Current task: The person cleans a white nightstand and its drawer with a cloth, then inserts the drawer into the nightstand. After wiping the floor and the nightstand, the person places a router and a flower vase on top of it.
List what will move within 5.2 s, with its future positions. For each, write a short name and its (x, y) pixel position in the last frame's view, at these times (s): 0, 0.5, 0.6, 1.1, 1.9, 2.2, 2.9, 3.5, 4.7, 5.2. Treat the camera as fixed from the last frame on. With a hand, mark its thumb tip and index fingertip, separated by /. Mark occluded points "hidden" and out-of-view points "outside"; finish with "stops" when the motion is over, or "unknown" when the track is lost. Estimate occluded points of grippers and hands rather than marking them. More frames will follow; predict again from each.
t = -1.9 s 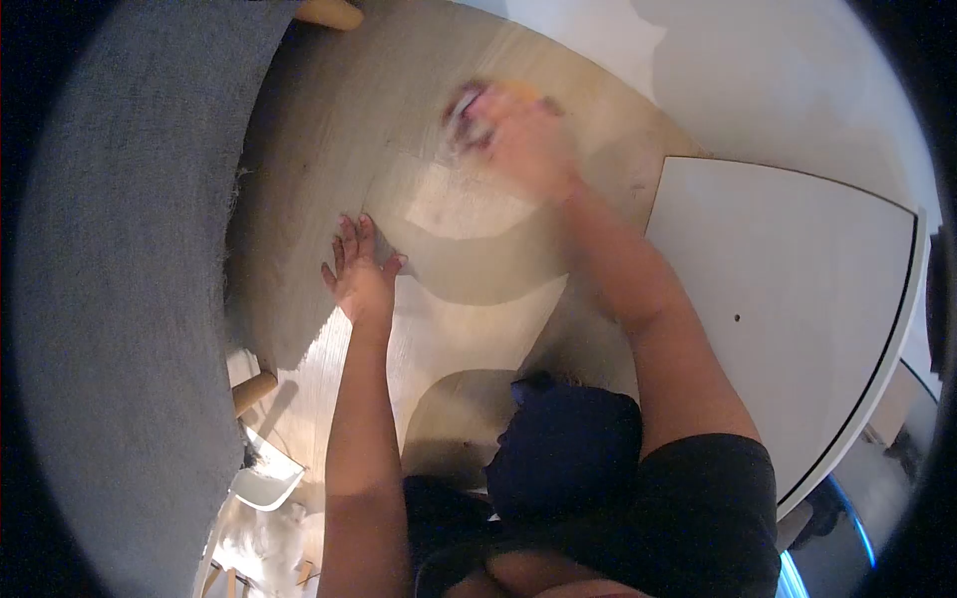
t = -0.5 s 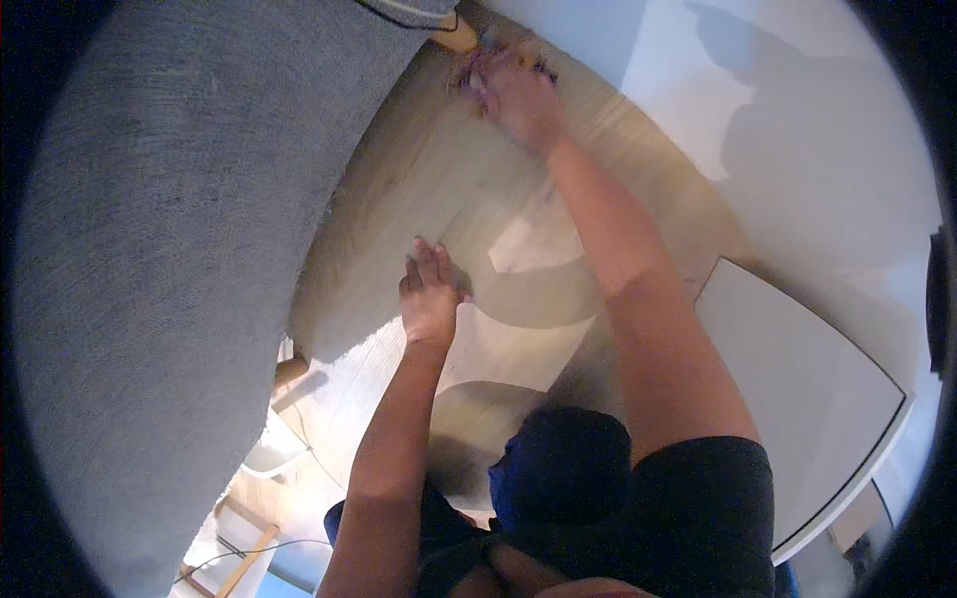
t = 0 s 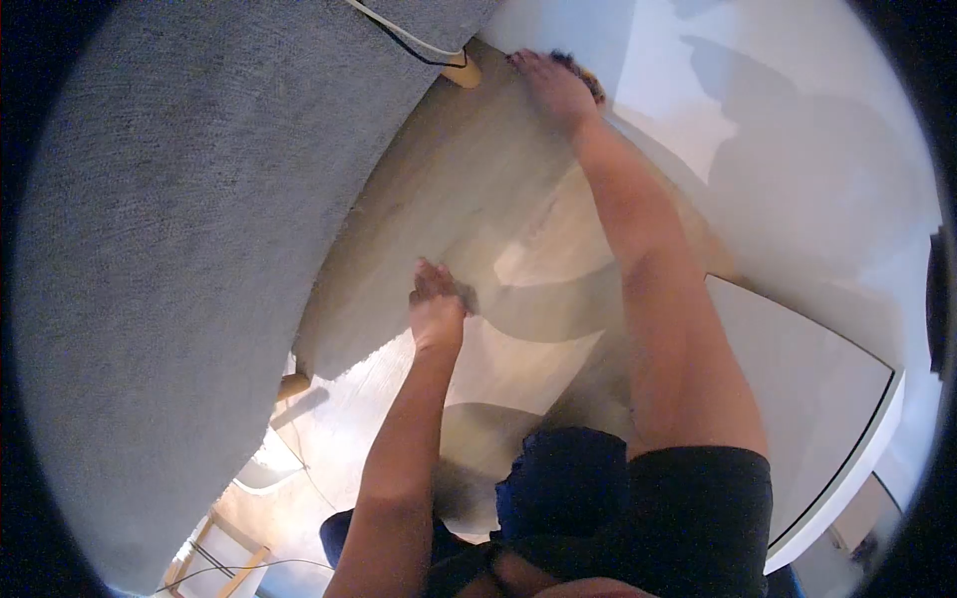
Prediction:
orange and maroon patterned cloth: (565, 72) (644, 105) (640, 122) (746, 224) (704, 194) (735, 224) (685, 177) (515, 235) (384, 201) (557, 121)
left hand: (462, 313)/(437, 268) (461, 311)/(440, 264) (459, 307)/(438, 261) (463, 310)/(442, 261) (460, 304)/(449, 256) (464, 311)/(439, 263) (467, 310)/(443, 261) (456, 310)/(439, 265) (425, 324)/(396, 285) (423, 329)/(394, 286)
right hand: (537, 82)/(519, 55) (637, 117)/(618, 85) (632, 132)/(612, 100) (729, 238)/(743, 219) (712, 206)/(728, 212) (735, 226)/(751, 238) (702, 184)/(724, 184) (478, 273)/(463, 257) (352, 224)/(350, 191) (552, 90)/(546, 70)

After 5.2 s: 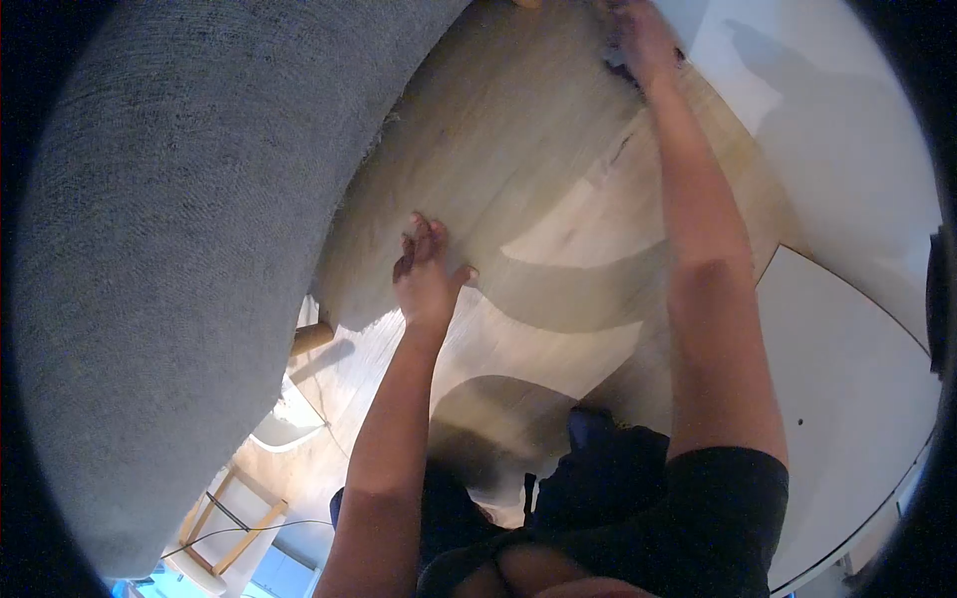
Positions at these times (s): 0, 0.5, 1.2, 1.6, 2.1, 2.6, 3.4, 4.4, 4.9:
orange and maroon patterned cloth: (628, 52) (433, 191) (379, 301) (576, 154) (613, 160) (514, 347) (469, 340) (504, 300) (470, 358)
left hand: (465, 276)/(434, 225) (464, 274)/(435, 229) (320, 314)/(313, 298) (357, 298)/(352, 282) (384, 297)/(377, 278) (412, 291)/(403, 272) (353, 344)/(350, 329) (430, 356)/(422, 325) (384, 361)/(385, 342)
right hand: (624, 18)/outside (418, 178)/(403, 167) (369, 349)/(346, 332) (516, 181)/(524, 139) (581, 196)/(582, 158) (505, 390)/(482, 364) (473, 349)/(466, 342) (486, 322)/(482, 310) (470, 363)/(452, 347)

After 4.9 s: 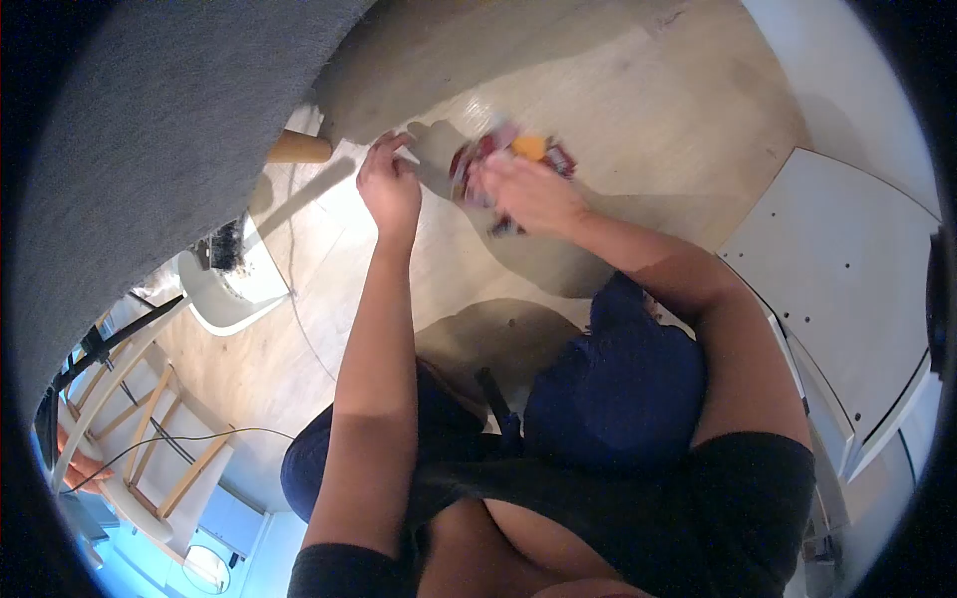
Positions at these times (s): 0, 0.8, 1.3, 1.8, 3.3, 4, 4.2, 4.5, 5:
orange and maroon patterned cloth: (508, 167) (642, 148) (783, 127) (627, 211) (845, 120) (826, 120) (835, 130) (822, 90) outside
left hand: (400, 164)/(407, 141) (403, 142)/(393, 118) (445, 132)/(438, 107) (487, 123)/(482, 98) (551, 123)/(536, 79) (548, 126)/(533, 80) (551, 128)/(537, 81) (551, 128)/(537, 80) (544, 115)/(536, 78)
right hand: (506, 176)/(490, 151) (617, 168)/(617, 136) (778, 115)/(794, 114) (626, 240)/(618, 210) (836, 89)/(857, 122) (829, 96)/(837, 110) (834, 123)/(840, 134) (815, 94)/(823, 101) outside

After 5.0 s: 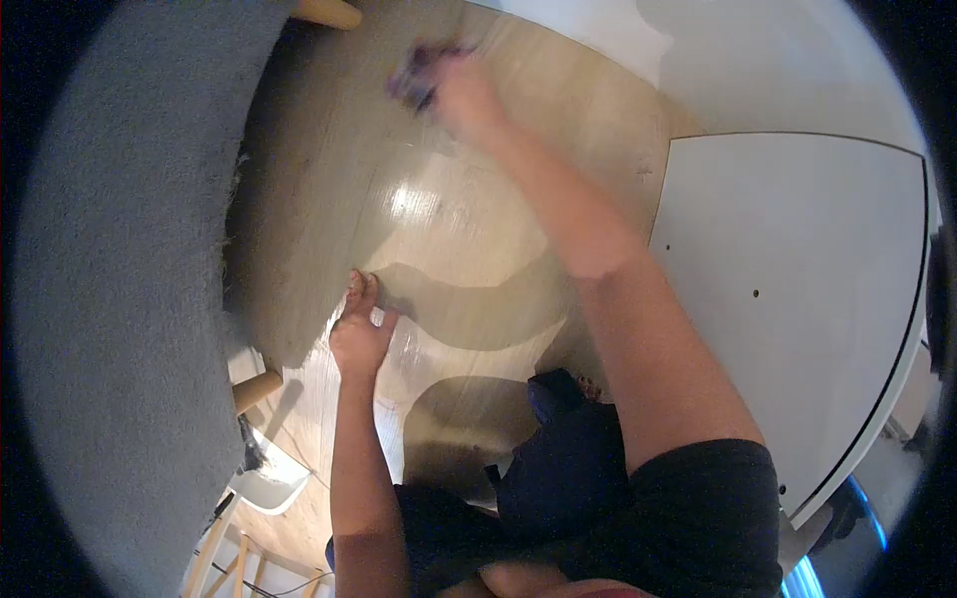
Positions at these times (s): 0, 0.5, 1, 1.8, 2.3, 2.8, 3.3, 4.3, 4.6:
orange and maroon patterned cloth: (428, 75) (478, 57) (447, 328) (793, 347) (816, 175) (879, 137) (763, 379) (694, 194) (739, 333)
left hand: (390, 310)/(370, 279) (290, 308)/(279, 291) (378, 335)/(362, 312) (793, 407)/(814, 345) (846, 200)/(838, 169) (884, 152)/(864, 132) (762, 429)/(788, 375) (720, 203)/(713, 177) (753, 369)/(772, 320)
right hand: (441, 91)/(438, 84) (484, 69)/(496, 55) (459, 331)/(450, 304) (842, 519)/(902, 456) (847, 516)/(904, 441) (848, 502)/(899, 440) (855, 496)/(905, 429) (845, 477)/(910, 436) unknown

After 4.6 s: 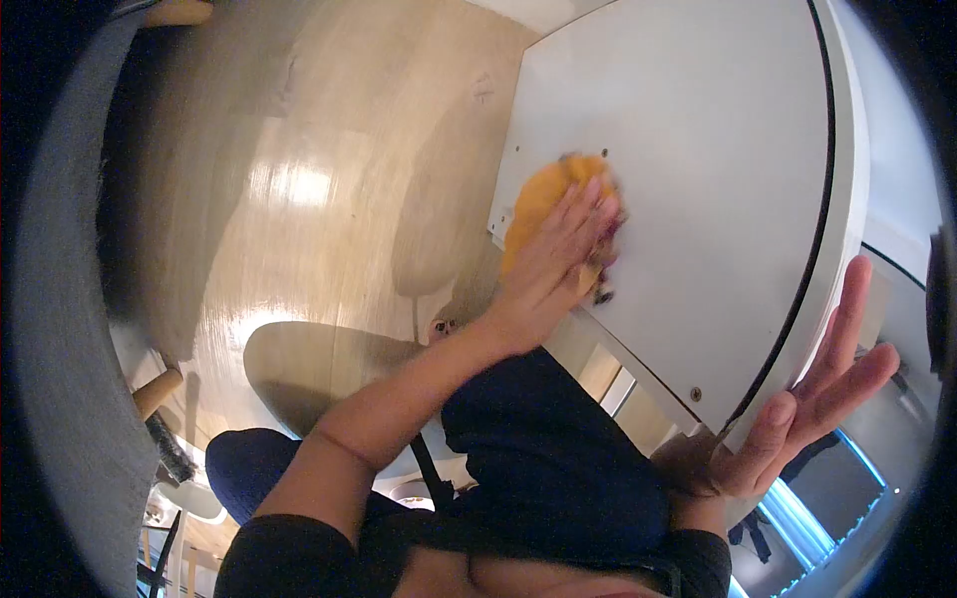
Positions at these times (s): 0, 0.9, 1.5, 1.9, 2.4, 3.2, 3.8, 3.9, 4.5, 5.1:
orange and maroon patterned cloth: (561, 221) (562, 267) (659, 280) (693, 391) (648, 336) (558, 355) (137, 300) (107, 276) (44, 249) (38, 248)
white nightstand: (695, 202) (695, 202) (695, 202) (695, 202) (695, 202) (714, 200) (668, 115) (592, 31) hidden hidden
left hand: (595, 264)/(608, 199) (585, 313)/(592, 253) (700, 364)/(741, 269) (688, 462)/(748, 412) (667, 441)/(648, 369) (583, 445)/(603, 353) (116, 384)/(145, 219) (60, 317)/(98, 209) unknown
right hand: (780, 402)/(891, 337) (773, 433)/(885, 354) unknown

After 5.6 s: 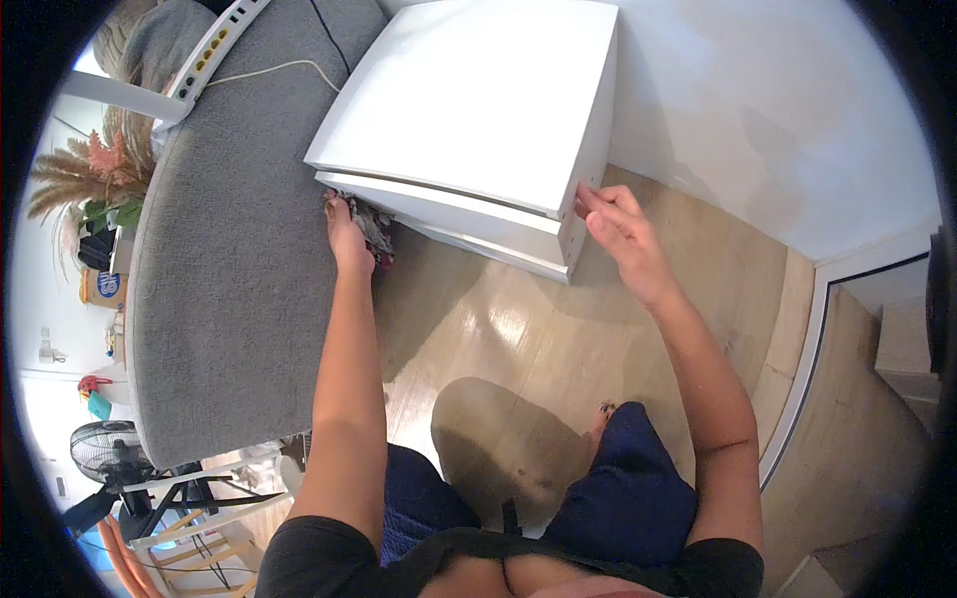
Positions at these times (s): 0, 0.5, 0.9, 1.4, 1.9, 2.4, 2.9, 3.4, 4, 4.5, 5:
orange and maroon patterned cloth: (369, 229) (369, 228) (377, 223) (373, 280) (400, 305) (341, 311) (526, 18) (337, 128) (669, 244) (588, 212) (620, 116)
white nightstand: (476, 127) (472, 128) (466, 145) (481, 142) stops
left hand: (336, 199)/(340, 188) (336, 198)/(340, 189) (345, 193)/(343, 183) (347, 266)/(355, 253) (364, 340)/(359, 317) (410, 361)/(419, 349) (403, 381)/(416, 371) (414, 369)/(428, 359) (479, 230)/(484, 202) (553, 234)/(540, 204) (552, 216)/(548, 209)
right hand: (592, 215)/(578, 194) (548, 257)/(573, 191) (549, 253)/(572, 190) (530, 321)/(535, 274) (420, 293)/(404, 266) (345, 280)/(332, 262) outside/(528, 5) (329, 124)/(315, 136) (676, 237)/(664, 225) (576, 253)/(587, 218) (608, 155)/(618, 125)

